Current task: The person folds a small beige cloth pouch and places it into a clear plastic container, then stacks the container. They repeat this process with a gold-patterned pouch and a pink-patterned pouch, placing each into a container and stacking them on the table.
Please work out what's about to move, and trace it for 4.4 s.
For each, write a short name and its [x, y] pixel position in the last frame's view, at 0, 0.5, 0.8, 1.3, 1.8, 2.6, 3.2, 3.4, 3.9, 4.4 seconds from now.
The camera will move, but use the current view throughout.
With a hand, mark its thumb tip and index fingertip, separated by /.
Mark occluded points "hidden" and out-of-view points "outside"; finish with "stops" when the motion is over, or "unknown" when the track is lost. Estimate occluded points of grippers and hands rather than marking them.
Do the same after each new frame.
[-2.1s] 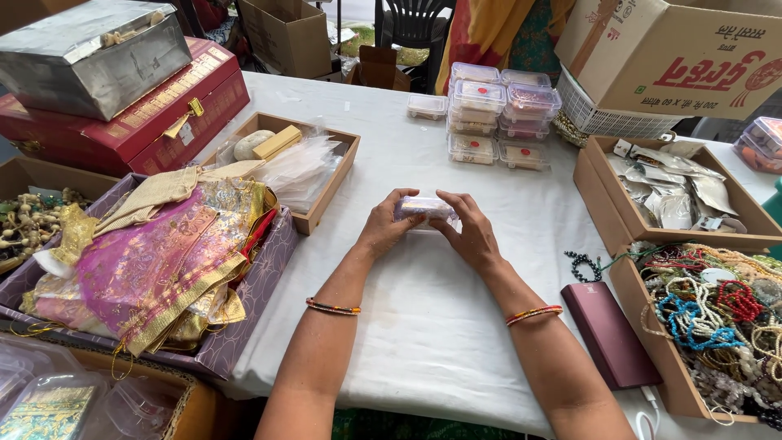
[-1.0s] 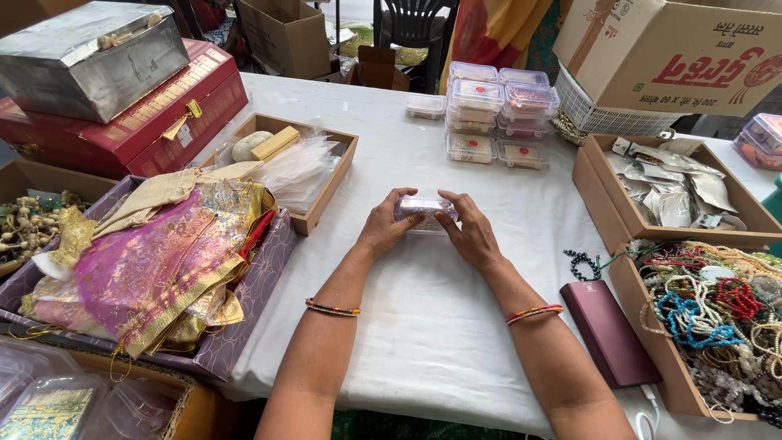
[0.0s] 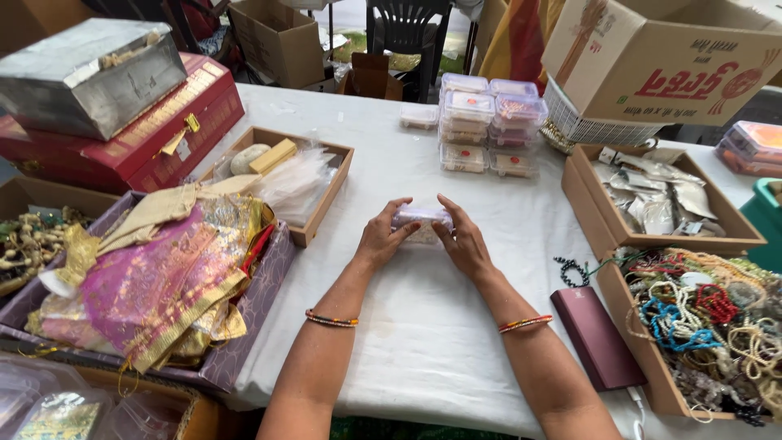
small clear plastic container with lilac lid: [423, 221] [422, 206] [424, 143] [401, 103] [405, 103] stops
white card of dark earrings in clear packet: hidden hidden hidden hidden hidden hidden hidden [624, 204] [427, 203] [429, 208]
left hand: [422, 224]/[409, 199] [425, 215]/[418, 196] [423, 184]/[396, 142] [411, 176]/[405, 174] [408, 183]/[407, 179] [410, 185]/[406, 184] [406, 187]/[404, 187] [400, 184]/[398, 183] [429, 202]/[428, 201] [421, 212]/[422, 203]
right hand: [433, 224]/[438, 196] [425, 215]/[425, 190] [432, 159]/[430, 132] [383, 106]/[383, 102] [400, 110]/[399, 106] [645, 131]/[671, 120] [644, 204]/[640, 200] [628, 182]/[623, 180] [437, 195]/[441, 183] [435, 220]/[436, 222]

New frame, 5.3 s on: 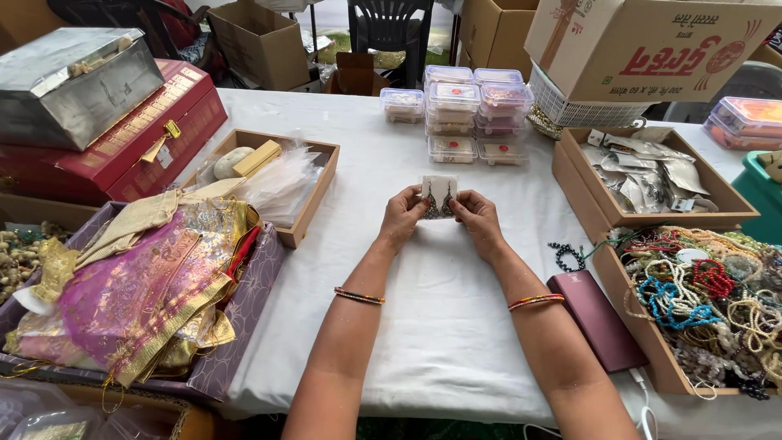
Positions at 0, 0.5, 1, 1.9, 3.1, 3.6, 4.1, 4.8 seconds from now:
white card of dark earrings in clear packet: [439, 197] [439, 202] [448, 207] [456, 208] [469, 213] [467, 217] [451, 199] [448, 194]
left hand: [429, 197]/[432, 189] [429, 199]/[432, 188] [439, 209]/[440, 199] [449, 213]/[444, 214] [452, 230]/[452, 212] [452, 231]/[440, 212] [443, 216]/[444, 200] [435, 210]/[433, 187]
right hand: [449, 200]/[449, 201] [448, 205]/[448, 206] [451, 203]/[448, 198] [468, 187]/[458, 198] [469, 198]/[469, 192] [459, 203]/[460, 203] [464, 203]/[458, 195] [448, 216]/[450, 204]

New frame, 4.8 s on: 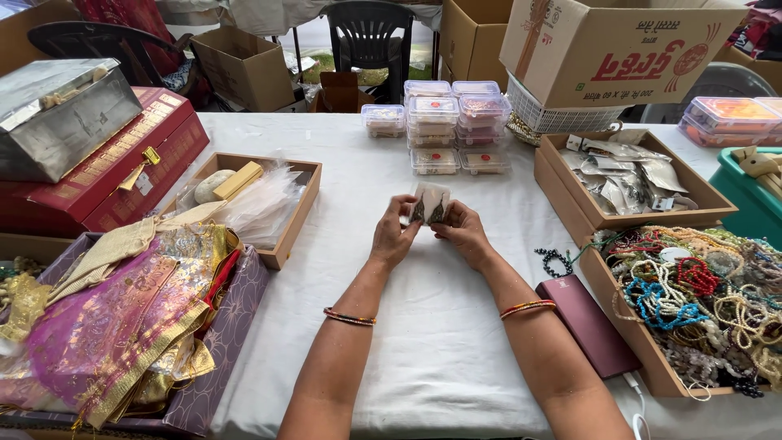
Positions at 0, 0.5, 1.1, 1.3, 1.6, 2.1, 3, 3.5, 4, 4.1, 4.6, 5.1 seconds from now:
white card of dark earrings in clear packet: [430, 204] [428, 218] [415, 210] [414, 221] [434, 203] [430, 215] [418, 220] [420, 220] [444, 207] [442, 207] [467, 188] [461, 195]
pink sheer pouch with gold pattern and trim: [112, 324] [112, 324] [112, 324] [112, 324] [112, 324] [112, 324] [112, 324] [192, 196] [388, 231] [392, 235] [422, 237] [436, 273]
left hand: [419, 220]/[416, 198] [411, 210]/[409, 190] [400, 202]/[405, 192] [390, 193]/[412, 198] [405, 200]/[410, 197] [419, 214]/[408, 204] [155, 271]/[127, 244] [198, 146]/[203, 150] [368, 186]/[373, 173] [391, 200]/[382, 192] [435, 264]/[435, 267] [409, 243]/[399, 235]
right hand: [432, 225]/[433, 214] [440, 222]/[435, 216] [431, 221]/[438, 194] [420, 231]/[425, 210] [433, 218]/[433, 213] [435, 215]/[435, 213] [417, 229]/[422, 231] [419, 226]/[421, 224] [442, 209]/[446, 209] [442, 210]/[445, 209] [465, 193]/[468, 191] [462, 196]/[462, 192]

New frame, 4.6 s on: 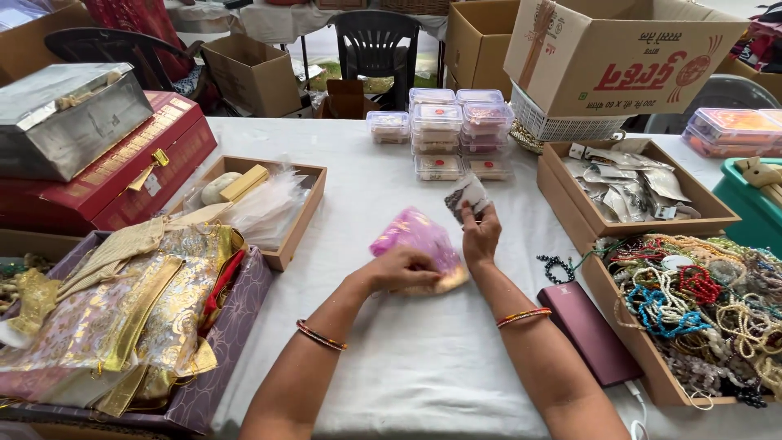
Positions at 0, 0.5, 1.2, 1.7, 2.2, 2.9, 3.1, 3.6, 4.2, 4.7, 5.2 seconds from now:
white card of dark earrings in clear packet: [467, 197] [461, 204] [468, 206] [433, 256] [445, 239] [433, 256] [423, 240] [417, 238] [411, 236] [406, 235] [440, 265]
pink sheer pouch with gold pattern and trim: [418, 243] [431, 280] [376, 231] [367, 224] [364, 224] [366, 224] [365, 224] [365, 222] [364, 221] [365, 223] [433, 244]
left hand: [431, 271]/[432, 274] [408, 249]/[398, 241] [422, 275]/[415, 257] [403, 232]/[401, 230] [413, 239]/[414, 234] [402, 274]/[413, 231] [412, 266]/[417, 226] [417, 261]/[417, 220] [405, 268]/[425, 221] [398, 228]/[398, 198] [420, 247]/[402, 191]
right hand: [464, 201]/[467, 200] [462, 204]/[462, 201] [468, 207]/[485, 194] [435, 228]/[432, 221] [454, 214]/[454, 208] [435, 234]/[431, 232] [435, 226]/[438, 224] [414, 246]/[421, 238] [408, 268]/[403, 254] [389, 264]/[415, 207] [462, 196]/[457, 178]

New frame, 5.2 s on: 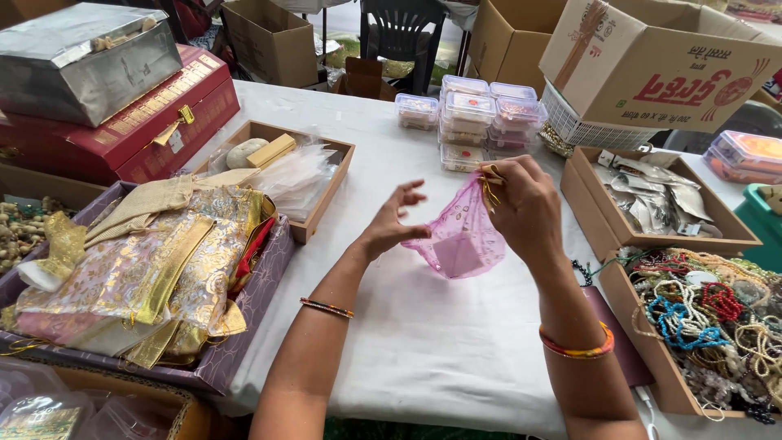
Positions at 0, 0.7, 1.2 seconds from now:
white card of dark earrings in clear packet: [458, 254] [429, 218] [413, 232]
pink sheer pouch with gold pattern and trim: [462, 231] [462, 201] [455, 210]
left hand: [435, 236]/[420, 178] [401, 189]/[423, 192] [405, 204]/[409, 202]
right hand: [487, 187]/[484, 168] [519, 166]/[526, 153] [508, 170]/[522, 145]

